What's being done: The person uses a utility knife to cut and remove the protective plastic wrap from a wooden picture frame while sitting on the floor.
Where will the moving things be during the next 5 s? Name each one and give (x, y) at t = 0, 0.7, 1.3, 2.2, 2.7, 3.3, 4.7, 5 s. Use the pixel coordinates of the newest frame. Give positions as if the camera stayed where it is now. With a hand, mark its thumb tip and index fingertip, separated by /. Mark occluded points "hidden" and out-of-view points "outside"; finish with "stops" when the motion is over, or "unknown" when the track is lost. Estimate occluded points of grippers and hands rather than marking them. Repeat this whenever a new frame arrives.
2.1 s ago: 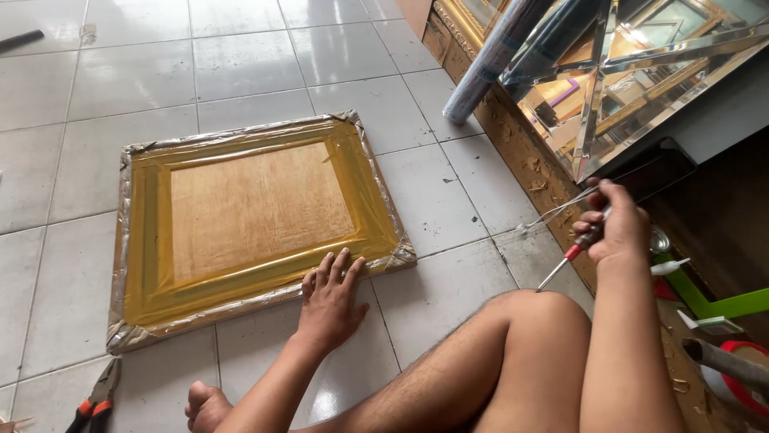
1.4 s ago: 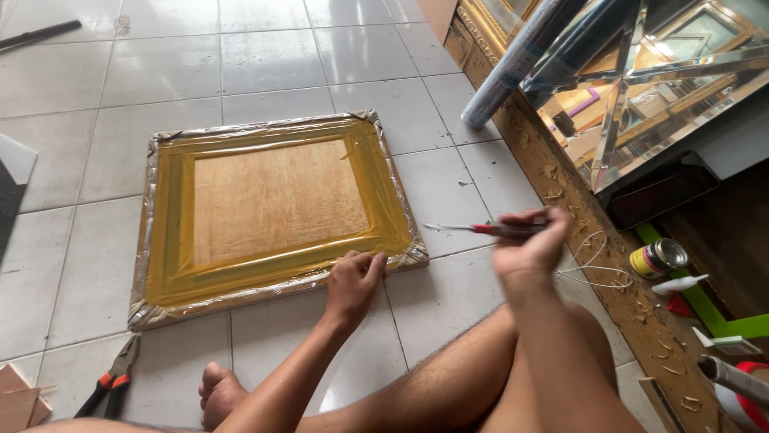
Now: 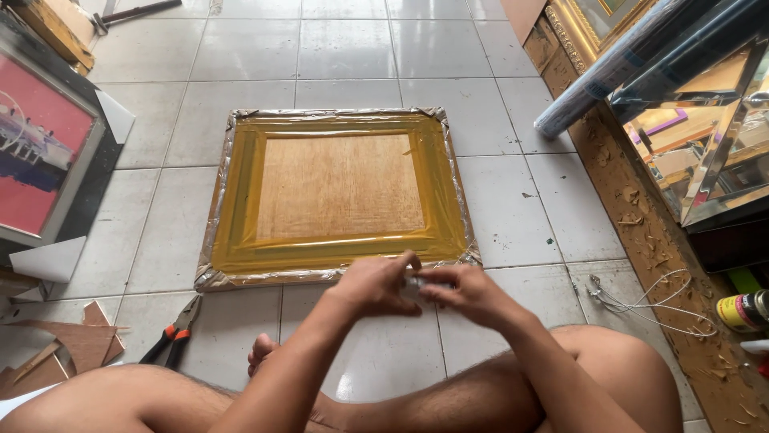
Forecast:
plastic-wrapped wooden picture frame: (339, 190) (334, 187) (308, 177) stops
red and black handled blade tool: (423, 284) (489, 235) (467, 274) (470, 256) (468, 254) (465, 251) stops
left hand: (415, 313)/(412, 273) (411, 287)/(402, 238) (410, 295)/(417, 251) (412, 299)/(417, 248) (413, 298)/(416, 248) (412, 298)/(415, 249) (410, 294)/(414, 249) (419, 297)/(415, 250)
right hand: (421, 292)/(416, 282) (478, 247)/(480, 251) (470, 286)/(474, 282) (475, 252)/(471, 265) (469, 245)/(473, 267) (456, 243)/(484, 275) (453, 245)/(479, 271) (455, 248)/(478, 272)

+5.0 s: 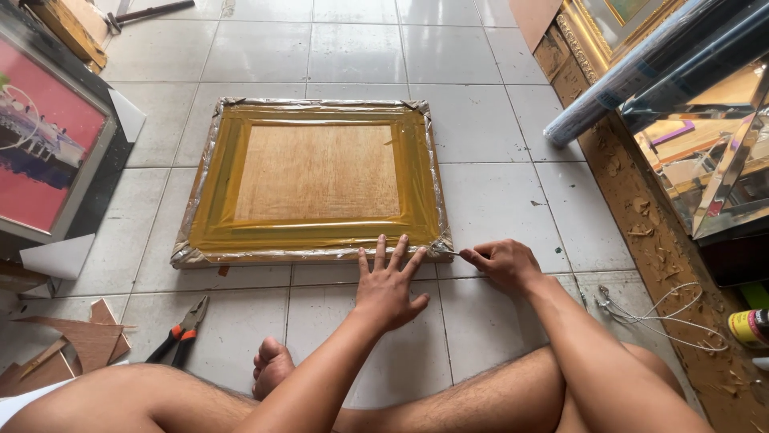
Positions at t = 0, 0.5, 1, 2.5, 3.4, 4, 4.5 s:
red and black handled blade tool: (469, 254) (495, 241) (449, 241) (449, 255) (440, 243) (448, 257) (448, 265)
left hand: (425, 298)/(422, 251) (440, 277)/(428, 250) (433, 277)/(427, 252) (426, 276)/(427, 270) (426, 323)/(419, 287) (391, 289)/(383, 237) (406, 276)/(388, 230)
right hand: (463, 250)/(485, 276) (482, 245)/(495, 264) (438, 259)/(438, 250) (437, 280)/(435, 272) (439, 255)/(437, 248) (457, 282)/(453, 258) (464, 286)/(448, 265)

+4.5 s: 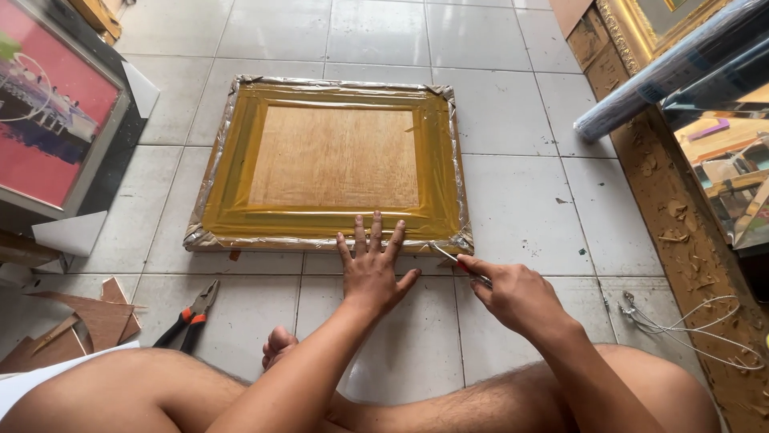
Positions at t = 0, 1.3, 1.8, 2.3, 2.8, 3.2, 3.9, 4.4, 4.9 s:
left hand: (419, 271)/(403, 223) (418, 278)/(406, 225) (418, 277)/(406, 224) (418, 277)/(406, 225) (418, 277)/(406, 224) (420, 280)/(407, 225) (425, 285)/(407, 226) (424, 285)/(407, 225) (388, 273)/(377, 216)
right hand: (480, 286)/(464, 262) (483, 284)/(464, 257) (481, 284)/(465, 257) (479, 284)/(463, 259) (481, 284)/(464, 258) (464, 282)/(462, 268) (464, 267)/(465, 266) (470, 277)/(463, 279) (477, 282)/(472, 279)

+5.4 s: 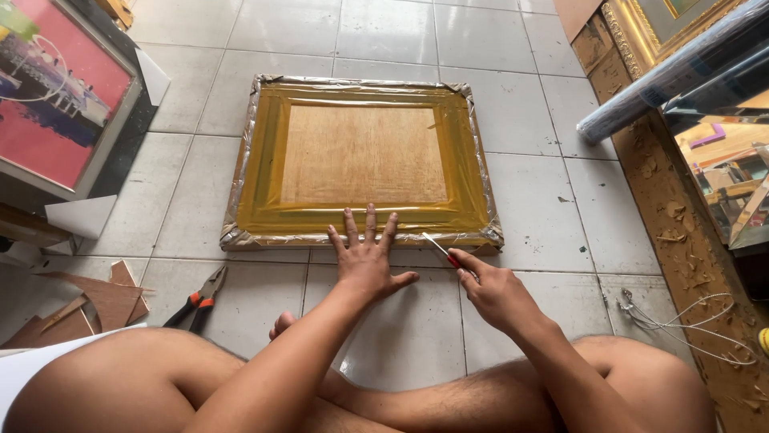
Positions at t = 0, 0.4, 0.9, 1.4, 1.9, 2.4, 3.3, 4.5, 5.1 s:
red and black handled blade tool: (454, 260) (447, 257) (441, 261) (448, 263) (432, 259) (429, 253) (426, 255) (418, 249) (415, 259)
left hand: (412, 277)/(394, 216) (416, 275)/(397, 215) (418, 276)/(399, 214) (399, 262)/(370, 203) (411, 281)/(385, 213) (413, 280)/(385, 211) (410, 284)/(381, 215) (368, 232)/(314, 197) (352, 228)/(313, 197)
right hand: (463, 274)/(452, 252) (458, 272)/(446, 252) (448, 262)/(441, 280) (456, 264)/(448, 281) (436, 268)/(435, 259) (436, 263)/(432, 253) (439, 245)/(432, 268) (426, 259)/(416, 245) (426, 252)/(432, 270)

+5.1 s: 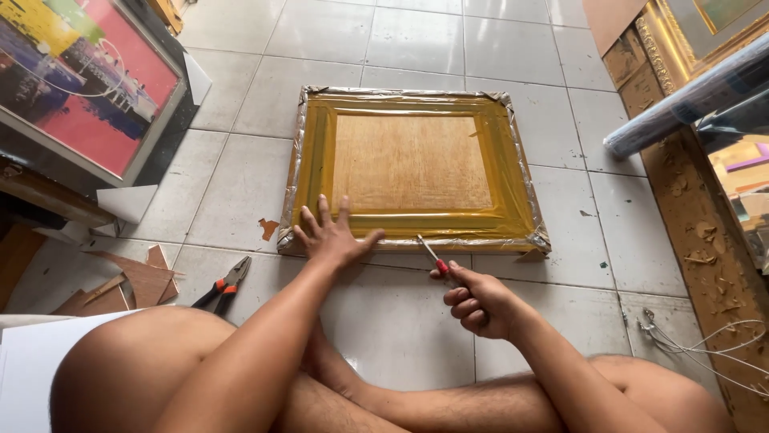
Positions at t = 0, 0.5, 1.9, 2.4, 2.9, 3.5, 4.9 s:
plastic-wrapped wooden picture frame: (410, 164) (426, 165) (432, 161) (445, 152) (445, 149) (445, 149) (451, 143)
left hand: (381, 233)/(345, 200) (371, 239)/(305, 220) (388, 238)/(319, 220) (400, 241)/(348, 218) (396, 240)/(346, 215) (395, 241)/(347, 216) (396, 243)/(361, 211)
right hand: (454, 260)/(458, 278) (454, 278)/(451, 265) (454, 259)/(462, 280) (457, 269)/(457, 259) (458, 265)/(453, 255) (453, 257)/(444, 260) (433, 274)/(429, 266)

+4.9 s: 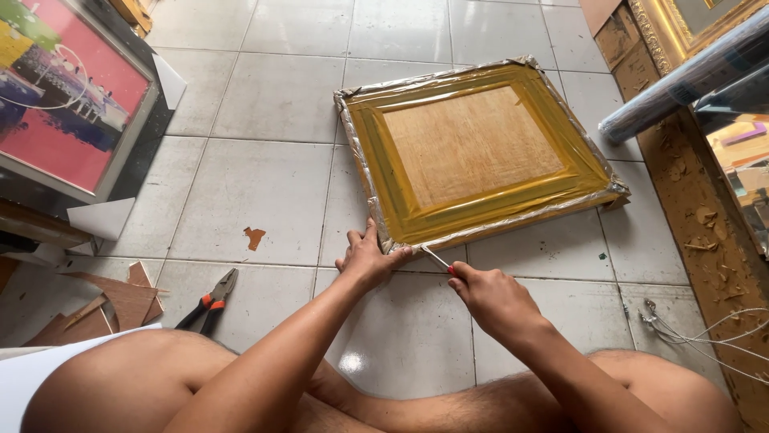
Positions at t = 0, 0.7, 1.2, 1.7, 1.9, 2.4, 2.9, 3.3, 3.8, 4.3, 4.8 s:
red and black handled blade tool: (452, 271) (457, 269) (443, 270) (461, 256) (454, 263) (434, 279) (423, 288) (419, 289) (465, 279) (459, 265) (443, 262)
left hand: (413, 250)/(372, 218) (415, 249)/(374, 220) (413, 249)/(372, 218) (399, 262)/(396, 240) (399, 263)/(397, 247) (400, 266)/(394, 246) (398, 261)/(391, 245) (403, 260)/(396, 242) (408, 257)/(410, 236) (413, 247)/(409, 248) (413, 258)/(406, 255)
right hand: (458, 282)/(450, 273) (462, 279)/(459, 271) (450, 270)/(438, 284) (464, 261)/(456, 266) (457, 270)/(453, 276) (442, 288)/(434, 277) (422, 296)/(421, 282) (413, 294)/(408, 291) (465, 258)/(455, 274) (446, 257)/(442, 269) (430, 272)/(429, 254)

